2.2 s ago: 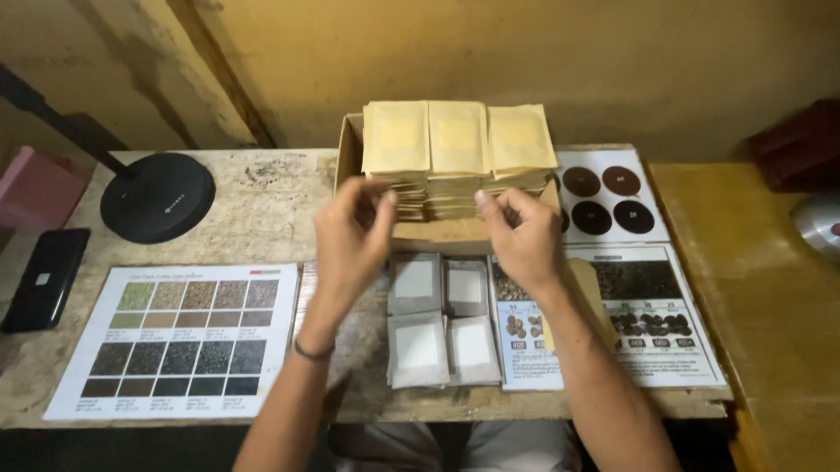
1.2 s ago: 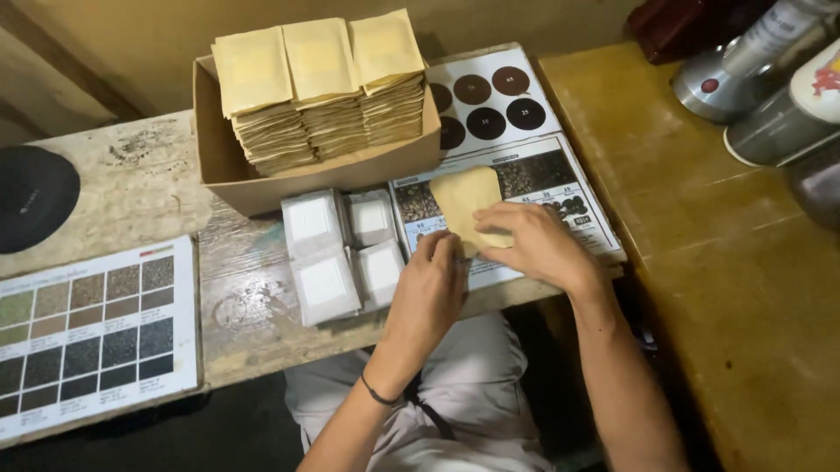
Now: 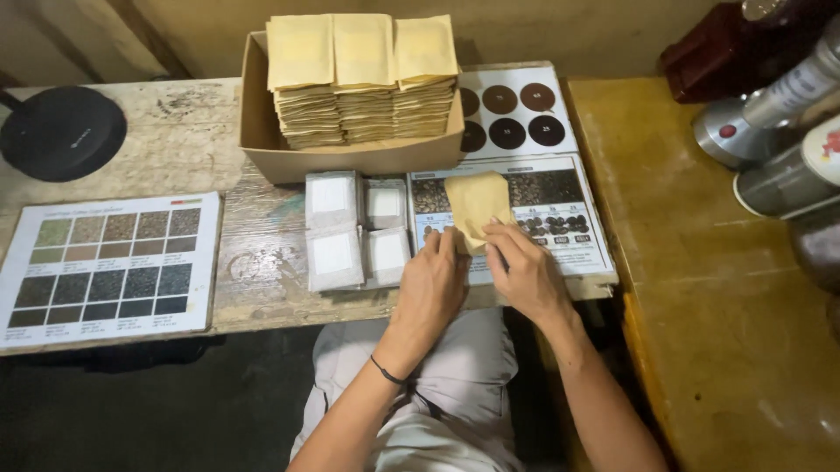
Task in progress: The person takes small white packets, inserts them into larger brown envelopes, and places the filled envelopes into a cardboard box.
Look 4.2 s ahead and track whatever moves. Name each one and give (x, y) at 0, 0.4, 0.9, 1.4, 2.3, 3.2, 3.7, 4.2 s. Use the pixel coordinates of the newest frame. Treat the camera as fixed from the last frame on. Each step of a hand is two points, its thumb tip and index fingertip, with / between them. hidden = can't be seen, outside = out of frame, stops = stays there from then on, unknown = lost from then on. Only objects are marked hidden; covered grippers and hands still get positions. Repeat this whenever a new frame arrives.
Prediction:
brown paper envelope: (479, 210) (470, 168) (336, 71) (327, 71) (312, 85) (302, 84) (324, 69) (327, 79)
left hand: (466, 261)/(454, 237) (429, 214)/(404, 186) (300, 74)/(297, 104) (325, 93)/(317, 79) (345, 108)/(338, 101) (334, 108)/(330, 117) (258, 60)/(253, 54) (282, 82)/(284, 85)
right hand: (484, 246)/(480, 243) (522, 177)/(518, 176) (389, 60)/(398, 70) (377, 84)/(380, 90) (344, 106)/(340, 99) (359, 113)/(335, 106) (379, 90)/(381, 105) (376, 83)/(379, 91)

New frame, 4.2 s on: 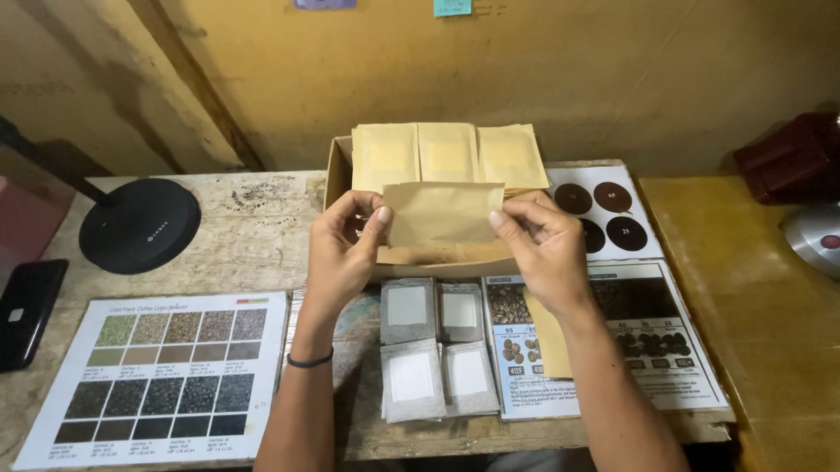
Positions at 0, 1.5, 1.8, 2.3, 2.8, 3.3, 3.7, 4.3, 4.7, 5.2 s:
brown paper envelope: (444, 214) (460, 207) (406, 229) (392, 235) (385, 231) (387, 225) (386, 227) (384, 231) (381, 227) (359, 213)
small white packet: (412, 380) (412, 380) (412, 380) (412, 380) (412, 380) (412, 380) (412, 380) (410, 380) (413, 380) (444, 302)
left hand: (390, 210)/(391, 212) (368, 195)/(376, 196) (362, 195)/(378, 177) (346, 202)/(366, 178) (331, 202)/(368, 180) (349, 197)/(368, 176) (346, 199)/(365, 173) (348, 206)/(367, 176) (343, 201)/(363, 173) (317, 189)/(329, 163)
right hand: (490, 215)/(490, 220) (509, 206)/(505, 209) (445, 269)/(431, 259) (381, 328)/(396, 276) (380, 324)/(396, 276) (483, 276)/(479, 285) (419, 377)/(436, 338) (399, 400)/(422, 342) (423, 352)/(425, 350) (430, 278)/(426, 281)

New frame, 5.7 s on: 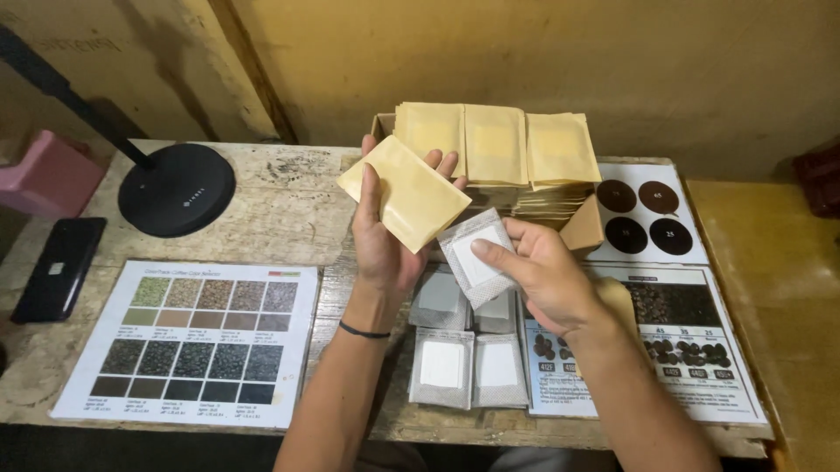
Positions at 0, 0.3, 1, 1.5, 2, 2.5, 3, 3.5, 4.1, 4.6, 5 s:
brown paper envelope: (407, 191) (416, 196) (438, 202) (438, 204) (443, 204) (443, 207) (445, 207) (439, 204) (442, 207) (490, 195) (433, 208)
small white packet: (480, 257) (487, 264) (493, 275) (492, 278) (492, 280) (495, 281) (495, 281) (491, 275) (487, 276) (556, 245) (480, 262)
left hand: (365, 168)/(369, 138) (365, 162)/(416, 138) (398, 160)/(465, 149) (412, 176)/(405, 141) (405, 170)/(469, 154) (419, 183)/(411, 142) (420, 182)/(418, 142) (413, 181)/(412, 136) (426, 185)/(419, 136) (451, 202)/(419, 140) (430, 189)/(471, 177)
right hand: (469, 243)/(463, 233) (478, 248)/(468, 240) (484, 257)/(467, 258) (490, 251)/(466, 260) (499, 235)/(475, 248) (501, 225)/(478, 247) (491, 244)/(473, 251) (484, 263)/(484, 254) (478, 256)/(481, 236) (527, 234)/(530, 215) (480, 254)/(482, 248)

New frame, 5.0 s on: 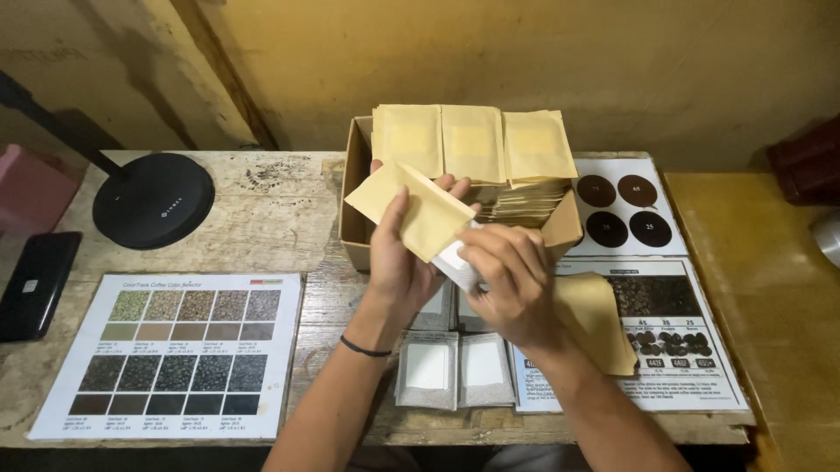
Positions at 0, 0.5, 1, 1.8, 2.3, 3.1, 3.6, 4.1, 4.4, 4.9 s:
brown paper envelope: (411, 210) (402, 208) (409, 209) (403, 208) (406, 208) (408, 207) (406, 207) (410, 208) (412, 208) (437, 208)
small white packet: (457, 262) (448, 254) (446, 259) (430, 258) (432, 258) (434, 258) (430, 257) hidden hidden hidden
left hand: (406, 191)/(448, 177) (371, 181)/(367, 154) (385, 185)/(379, 151) (387, 186)/(386, 150) (387, 186)/(386, 150) (396, 192)/(380, 146) (399, 195)/(377, 143) (403, 198)/(384, 147) (406, 199)/(388, 145) (458, 194)/(469, 171)
right hand: (457, 254)/(458, 248) (469, 262)/(452, 258) (461, 255)/(446, 253) (446, 256)/(432, 249) (450, 259)/(436, 248) (454, 253)/(438, 245) (449, 252)/(438, 243) (456, 247)/(444, 243) (456, 243)/(449, 246) (465, 241)/(471, 250)

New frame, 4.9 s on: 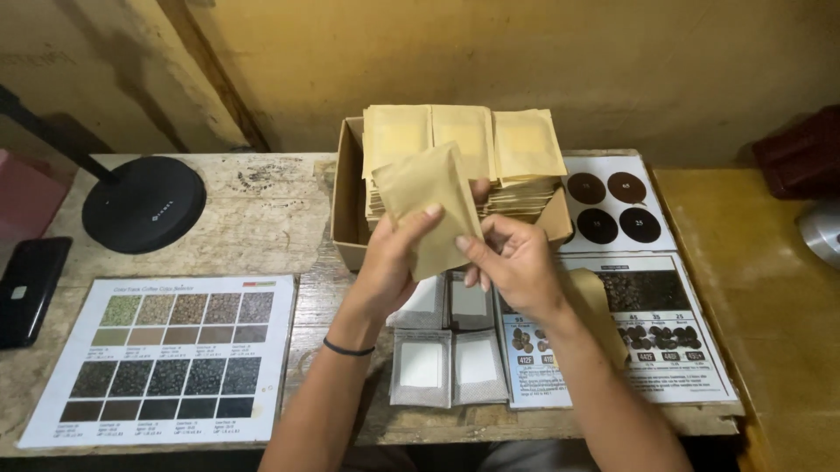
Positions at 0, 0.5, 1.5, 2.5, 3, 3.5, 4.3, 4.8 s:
brown paper envelope: (429, 210) (462, 179) (466, 184) (454, 175) (467, 195) (464, 188) (451, 177) (361, 220)
left hand: (449, 195)/(460, 173) (471, 221)/(462, 217) (478, 220)/(466, 206) (461, 218)/(464, 223) (461, 215)/(435, 194) (448, 207)/(428, 201) (442, 203)/(429, 189) (340, 249)/(324, 222)
right hand: (458, 242)/(463, 251) (487, 216)/(491, 232) (484, 221)/(490, 235) (436, 255)/(472, 208) (488, 220)/(496, 201) (491, 213)/(500, 217) (492, 215)/(487, 235) (454, 254)/(454, 264)

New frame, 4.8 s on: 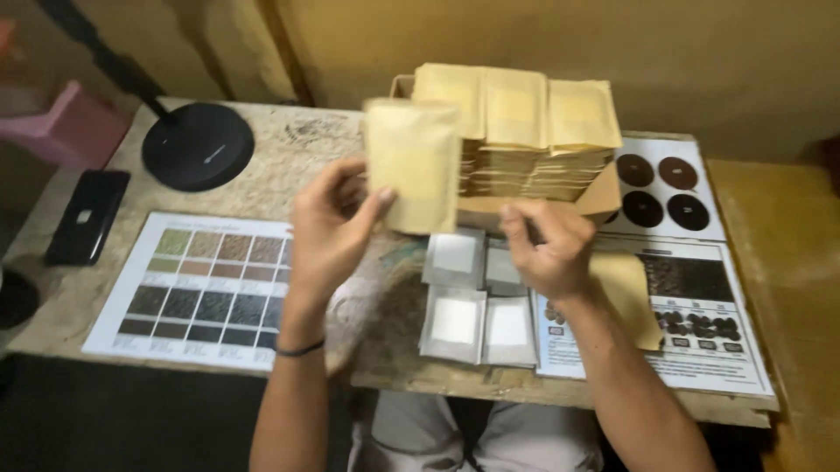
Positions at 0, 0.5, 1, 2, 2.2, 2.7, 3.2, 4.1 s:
brown paper envelope: (412, 167) (379, 274) stops
brown paper envelope: (626, 298) (626, 298) (626, 298) (613, 297) (620, 296) (623, 294) (598, 231) (492, 167)
left hand: (393, 189)/(379, 161) (360, 292)/(338, 269) (356, 286)/(362, 270) (583, 349)/(587, 327) (600, 353)/(614, 336) (614, 342)/(616, 327) (573, 245)/(572, 237) (539, 208)/(524, 195)
right hand: (503, 206)/(502, 216) (509, 206)/(511, 221) (511, 205)/(514, 222) (611, 319)/(615, 285) (629, 355)/(623, 313) (647, 343)/(634, 331) (688, 235)/(680, 226) (535, 191)/(529, 183)

